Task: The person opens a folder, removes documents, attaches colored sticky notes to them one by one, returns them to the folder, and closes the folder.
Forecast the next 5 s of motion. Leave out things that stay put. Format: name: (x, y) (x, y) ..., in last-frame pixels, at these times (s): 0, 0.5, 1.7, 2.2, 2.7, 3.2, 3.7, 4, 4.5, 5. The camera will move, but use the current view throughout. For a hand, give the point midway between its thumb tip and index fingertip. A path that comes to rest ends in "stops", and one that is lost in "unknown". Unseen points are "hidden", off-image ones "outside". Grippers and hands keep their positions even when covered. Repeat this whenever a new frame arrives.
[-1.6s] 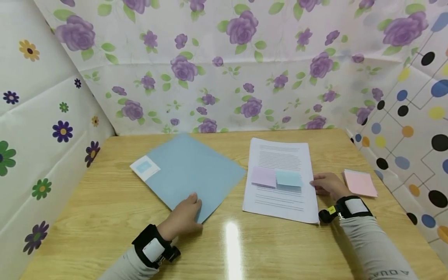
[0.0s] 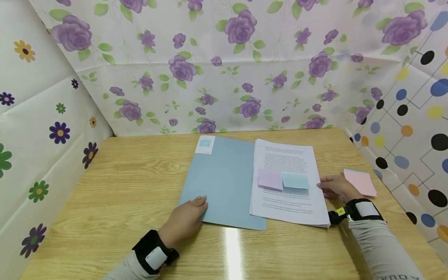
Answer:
light blue folder: (225, 180) (222, 180) (207, 176) (207, 176) (206, 176) (206, 175) (195, 172) (193, 171) (191, 169) (190, 168)
stack of printed papers with sticky notes: (287, 180) (294, 182) (297, 183) (302, 181) (286, 179) (271, 176) (247, 177) (239, 178) (233, 178) (229, 173)
left hand: (199, 209) (195, 208) (168, 192) (167, 194) (166, 192) (166, 192) (167, 191) stops
right hand: (314, 182) (321, 182) (323, 187) (328, 186) unknown

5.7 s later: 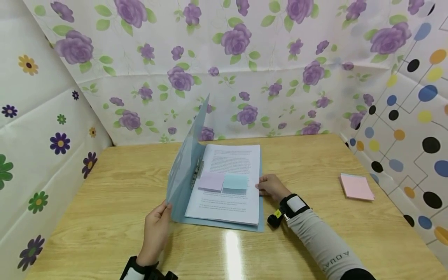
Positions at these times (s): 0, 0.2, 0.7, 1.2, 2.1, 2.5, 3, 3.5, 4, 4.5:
stack of printed papers with sticky notes: (227, 181) (227, 183) (227, 185) (228, 185) (233, 183) (234, 183) (237, 185) stops
left hand: (169, 198) (169, 198) (170, 198) (172, 199) (180, 205) stops
right hand: (252, 185) (252, 185) (253, 186) (253, 186) (260, 178) (259, 177) (241, 168) (210, 163) (202, 168) (203, 164)

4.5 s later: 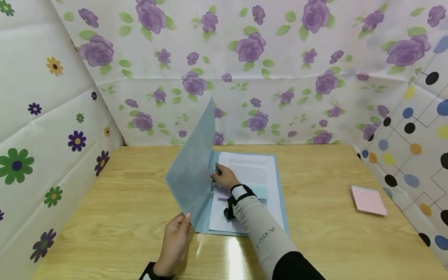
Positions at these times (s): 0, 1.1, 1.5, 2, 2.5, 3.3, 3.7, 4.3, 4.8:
light blue folder: (198, 176) (194, 174) (189, 173) (191, 173) (192, 172) (194, 172) (199, 172) (210, 177) (237, 177)
left hand: (191, 210) (189, 214) (185, 215) (187, 209) (188, 210) (189, 212) (191, 207) (198, 208) (216, 214)
right hand: (212, 168) (205, 181) (207, 189) (209, 193) (209, 197) (206, 198) (210, 196) (265, 185) (283, 191)

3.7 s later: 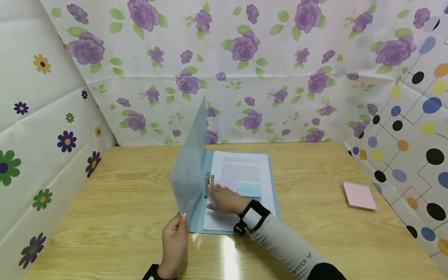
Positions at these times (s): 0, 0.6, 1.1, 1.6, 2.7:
light blue folder: (194, 171) (206, 177) (232, 176) (240, 185) (240, 189)
left hand: (186, 207) (194, 208) (212, 213) (222, 221) unknown
right hand: (206, 195) (260, 183) (278, 189) (281, 189) unknown

